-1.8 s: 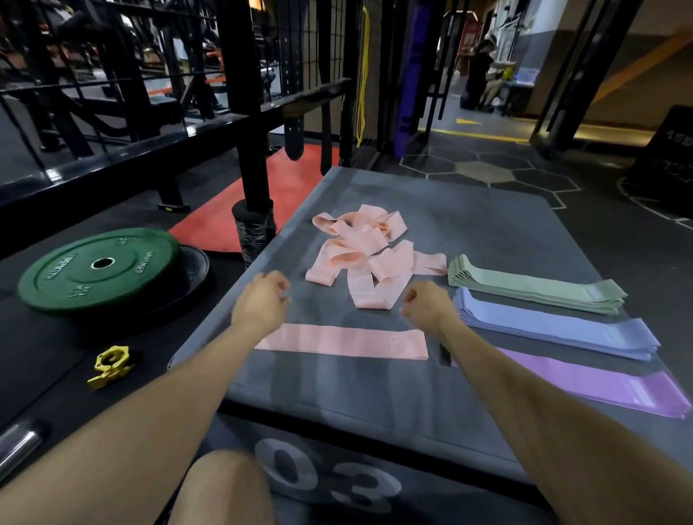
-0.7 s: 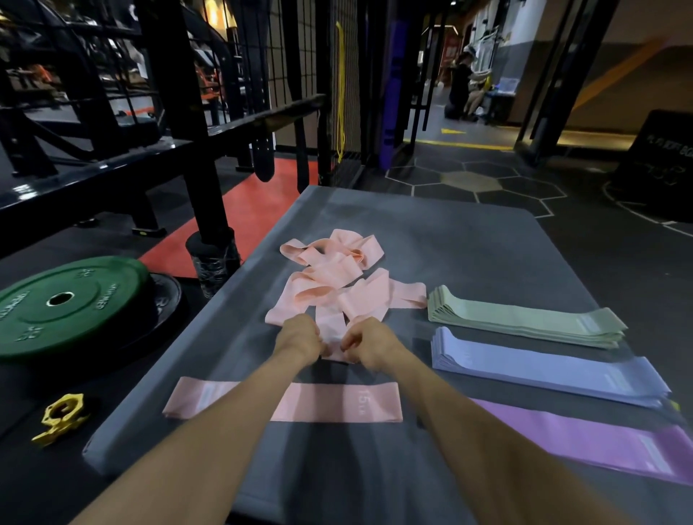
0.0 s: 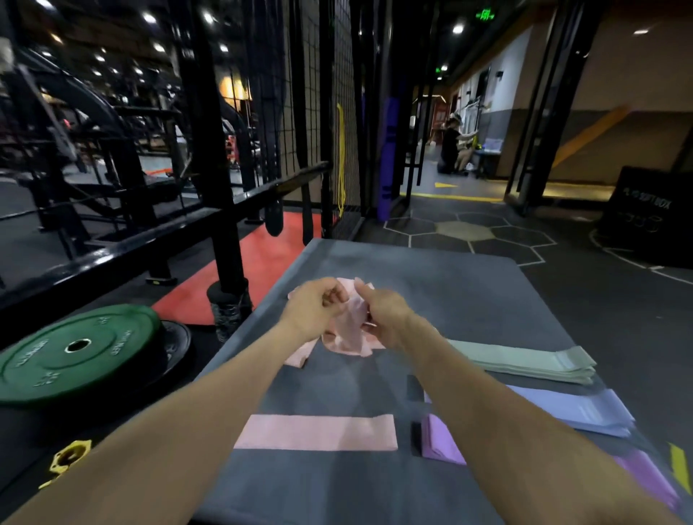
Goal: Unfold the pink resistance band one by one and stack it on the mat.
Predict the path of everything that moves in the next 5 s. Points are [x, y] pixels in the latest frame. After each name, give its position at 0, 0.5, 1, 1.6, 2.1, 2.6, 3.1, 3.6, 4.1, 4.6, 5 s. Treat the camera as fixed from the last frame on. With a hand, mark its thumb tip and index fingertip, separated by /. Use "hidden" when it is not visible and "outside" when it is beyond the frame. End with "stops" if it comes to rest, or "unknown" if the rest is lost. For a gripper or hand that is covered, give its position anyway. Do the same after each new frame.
pink resistance band: [350, 316] [376, 271] [363, 279] [364, 262] [395, 284] [391, 307] [353, 326] [347, 305] [328, 320] [316, 343] [306, 349]
left hand: [341, 307]/[344, 305] [349, 222]/[350, 207] [356, 167]/[368, 156] [369, 233]/[369, 226] [391, 269]/[396, 269] [378, 272]/[385, 264] [344, 274]/[344, 264] [304, 290]/[300, 279] [276, 305]/[273, 292] [269, 312]/[261, 300] [243, 314]/[235, 310]
right hand: [352, 285]/[350, 301] [368, 208]/[366, 222] [373, 180]/[382, 160] [385, 185]/[394, 185] [401, 195]/[407, 205] [402, 210]/[401, 221] [361, 330]/[378, 335] [388, 344]/[395, 345] [379, 332]/[386, 339] [371, 365]/[385, 362] [381, 367]/[381, 366]

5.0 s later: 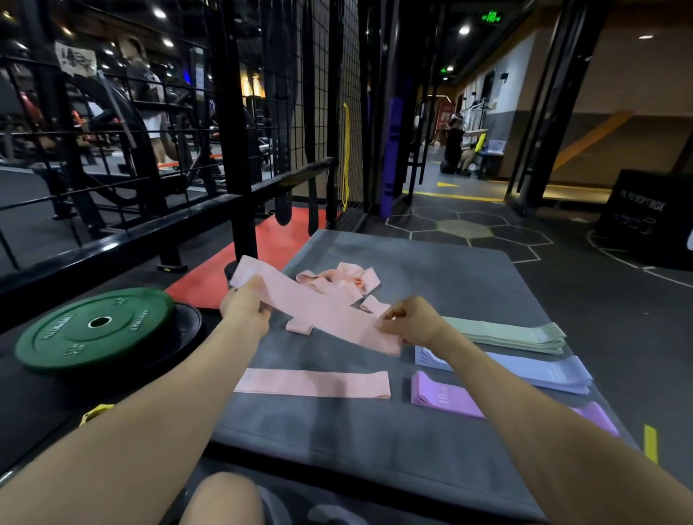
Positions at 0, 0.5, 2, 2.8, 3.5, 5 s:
pink resistance band: [316, 308] [324, 319] [303, 373] [303, 374] [305, 383] [300, 382]
left hand: [264, 279]/[256, 277] [247, 289]/[246, 290] [228, 355]/[234, 349] [221, 345]/[221, 358] [230, 362]/[223, 367] [287, 393]/[295, 353]
right hand: [378, 325]/[378, 324] [385, 331]/[391, 332] [367, 357]/[358, 355] [384, 359]/[382, 360] [392, 375]/[391, 373] [351, 400]/[354, 353]

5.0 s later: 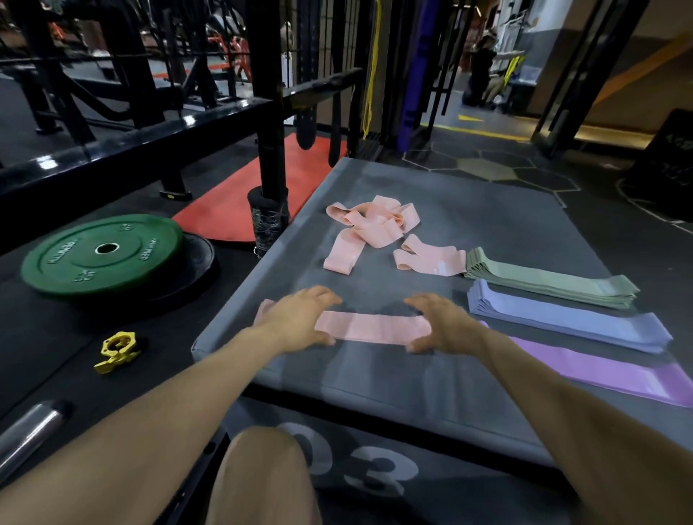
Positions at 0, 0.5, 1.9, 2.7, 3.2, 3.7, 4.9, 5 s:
pink resistance band: [346, 326] [363, 328] stops
pink resistance band: [429, 259] [429, 259] [429, 259] [432, 256] [444, 206] [436, 206] [454, 223] [456, 229]
left hand: [335, 337]/[341, 294] [346, 337]/[356, 308] [401, 254]/[407, 254] [389, 266]/[394, 266] [417, 217]/[414, 203] [460, 120]/[458, 126] [452, 130]/[448, 142] [449, 133]/[447, 147]
right hand: [404, 347]/[404, 297] [423, 350]/[417, 313] [438, 266]/[430, 249] [436, 271]/[428, 270] [456, 175]/[452, 181] [475, 81]/[477, 87] [471, 169]/[474, 159] [471, 169]/[475, 162]

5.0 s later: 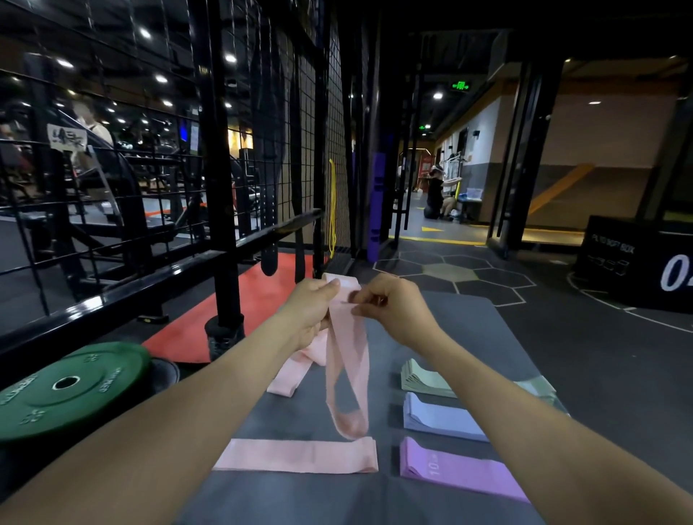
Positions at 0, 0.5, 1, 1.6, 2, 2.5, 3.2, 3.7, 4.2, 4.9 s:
pink resistance band: [349, 357] [357, 347] [349, 365] [377, 366] [338, 354] [307, 401] [283, 454] [281, 457] [271, 456] [281, 457]
left hand: [338, 283]/[344, 289] [326, 281]/[320, 304] [341, 285]/[346, 296] [324, 285]/[331, 294] [263, 297]/[275, 297] [215, 357]/[222, 357] [197, 432]/[195, 433] [190, 442]/[199, 425] [211, 472]/[220, 431] [265, 459]/[279, 431]
right hand: [353, 309]/[355, 304] [372, 288]/[376, 290] [355, 304]/[345, 300] [349, 345]/[361, 336] [392, 397]/[395, 390] [392, 421]/[397, 416] [369, 452]/[375, 446] [378, 446]/[371, 428] [331, 479]/[332, 438] [361, 480]/[357, 432]

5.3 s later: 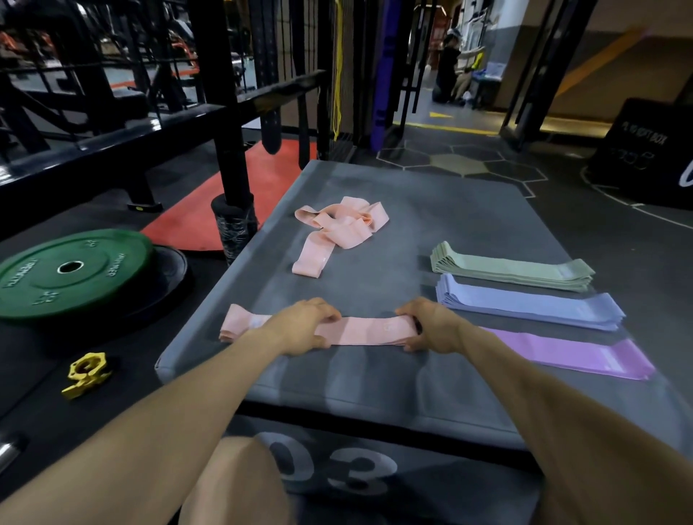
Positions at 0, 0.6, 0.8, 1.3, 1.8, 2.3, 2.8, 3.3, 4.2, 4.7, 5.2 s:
pink resistance band: [327, 242] [327, 242] [327, 242] [340, 238] [366, 205] [377, 154] [384, 197] [387, 243] [389, 216] [396, 223] [405, 244]
left hand: [328, 338]/[340, 312] [316, 273]/[316, 260] [307, 271]/[310, 253] [328, 241]/[329, 247] [346, 153]/[357, 158] [316, 127]/[325, 120] [344, 159]/[348, 142] [347, 147]/[325, 159] [286, 195]/[288, 186] [294, 227]/[302, 225] [326, 239]/[325, 222]
right hand: [404, 346]/[398, 315] [357, 282]/[360, 262] [348, 278]/[349, 259] [354, 269]/[355, 247] [377, 198]/[382, 202] [395, 131]/[410, 136] [431, 127]/[442, 132] [434, 176]/[444, 178] [515, 182]/[516, 184] [517, 217]/[519, 220] [494, 175]/[498, 171]

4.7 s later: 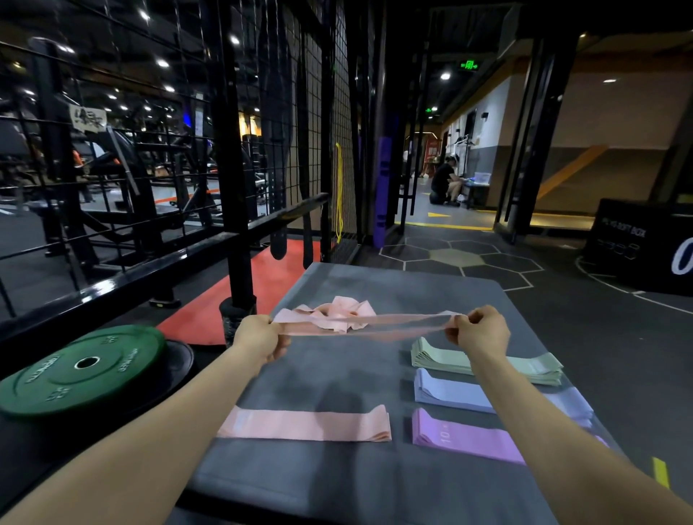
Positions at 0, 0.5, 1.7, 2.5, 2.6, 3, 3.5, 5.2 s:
pink resistance band: [365, 325] [371, 343] [359, 336] [326, 343] [331, 341] [313, 353] [263, 374] [306, 419]
left hand: [278, 330]/[284, 329] [303, 340]/[301, 327] [335, 284]/[334, 284] [302, 266]/[309, 266] [288, 266]/[295, 267] [238, 301]/[245, 302] [264, 319]/[271, 323] [228, 380]/[227, 378]
right hand: [463, 319]/[465, 322] [432, 288]/[432, 286] [377, 294]/[381, 291] [317, 324]/[320, 313] [323, 338]/[329, 327] [381, 383]/[379, 383] [335, 374]/[330, 363] [386, 393]/[389, 396]

